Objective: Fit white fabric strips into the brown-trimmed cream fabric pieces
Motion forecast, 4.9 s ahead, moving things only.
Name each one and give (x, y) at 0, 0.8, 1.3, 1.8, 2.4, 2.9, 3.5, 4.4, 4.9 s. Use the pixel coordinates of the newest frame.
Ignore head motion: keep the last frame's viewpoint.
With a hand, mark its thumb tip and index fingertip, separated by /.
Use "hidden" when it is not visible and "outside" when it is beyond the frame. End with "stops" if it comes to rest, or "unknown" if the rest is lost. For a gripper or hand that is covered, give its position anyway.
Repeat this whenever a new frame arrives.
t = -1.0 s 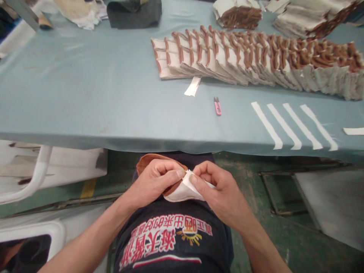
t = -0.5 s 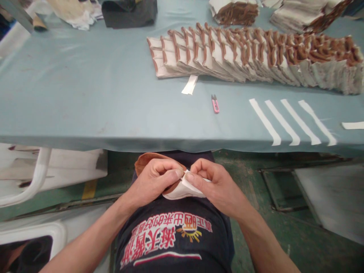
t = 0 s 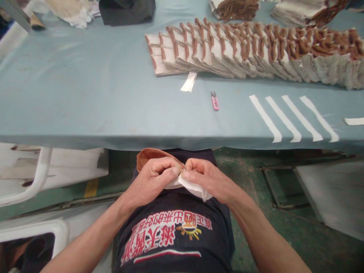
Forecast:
brown-trimmed cream fabric piece: (164, 165) (166, 165) (164, 166) (156, 171) (155, 164) (148, 167) (174, 163) (182, 167) (185, 168)
long white fabric strip: (195, 187) (203, 196) (200, 195) (195, 199) (188, 206) (173, 223) (177, 235) (184, 228) (190, 228)
left hand: (180, 168)/(176, 182) (183, 164)/(181, 184) (188, 181)/(183, 185) (182, 179)/(182, 184) (171, 175)/(176, 179) (157, 188)/(159, 191) (158, 188)/(163, 193) (171, 183)/(171, 187) (173, 178)/(175, 188)
right hand: (177, 174)/(190, 178) (183, 177)/(197, 183) (183, 178)/(195, 183) (180, 176)/(188, 179) (176, 174)/(171, 157) (187, 155)/(184, 149) (175, 189)/(192, 193) (190, 189)/(192, 195) (195, 187)/(195, 194)

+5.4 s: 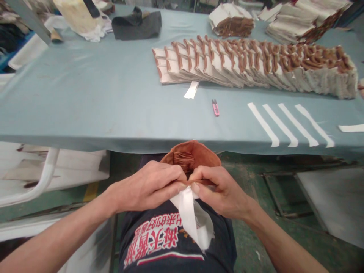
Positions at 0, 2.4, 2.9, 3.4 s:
brown-trimmed cream fabric piece: (189, 168) (52, 207) outside hidden
long white fabric strip: (192, 218) (47, 178) hidden hidden
left hand: (184, 186)/(178, 193) outside unknown

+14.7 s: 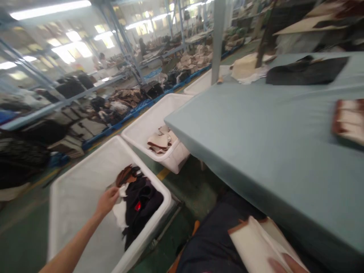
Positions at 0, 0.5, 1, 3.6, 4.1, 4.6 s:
brown-trimmed cream fabric piece: hidden (299, 253) outside hidden hidden hidden

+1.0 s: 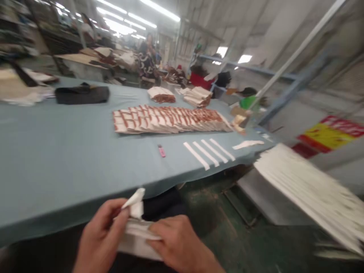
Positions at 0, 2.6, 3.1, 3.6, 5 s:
brown-trimmed cream fabric piece: (136, 235) hidden (196, 147) (191, 165) (185, 245)
right hand: (140, 247)/(146, 247) (280, 125)/(279, 125) (205, 141)/(203, 140) (186, 170)/(188, 170) (195, 254)/(196, 255)

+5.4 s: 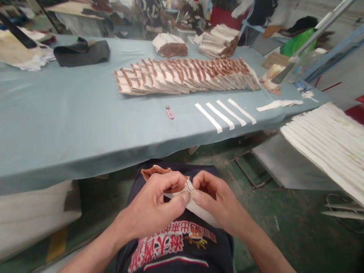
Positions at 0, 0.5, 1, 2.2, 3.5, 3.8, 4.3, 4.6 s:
brown-trimmed cream fabric piece: (179, 194) (182, 182) (186, 176) (182, 175) (181, 176) (174, 171) (170, 178) (169, 178)
left hand: (188, 192)/(188, 205) (185, 176)/(186, 185) (190, 170)/(190, 178) (185, 178)/(189, 187) (191, 182)/(193, 189) (183, 170)/(177, 183) (181, 172)/(171, 187) (177, 167)/(171, 183)
right hand: (188, 192)/(197, 196) (184, 176)/(192, 186) (194, 170)/(193, 173) (194, 176)/(195, 181) (192, 184)/(197, 185) (180, 178)/(185, 181) (184, 184)/(185, 192) (182, 183)/(182, 188)

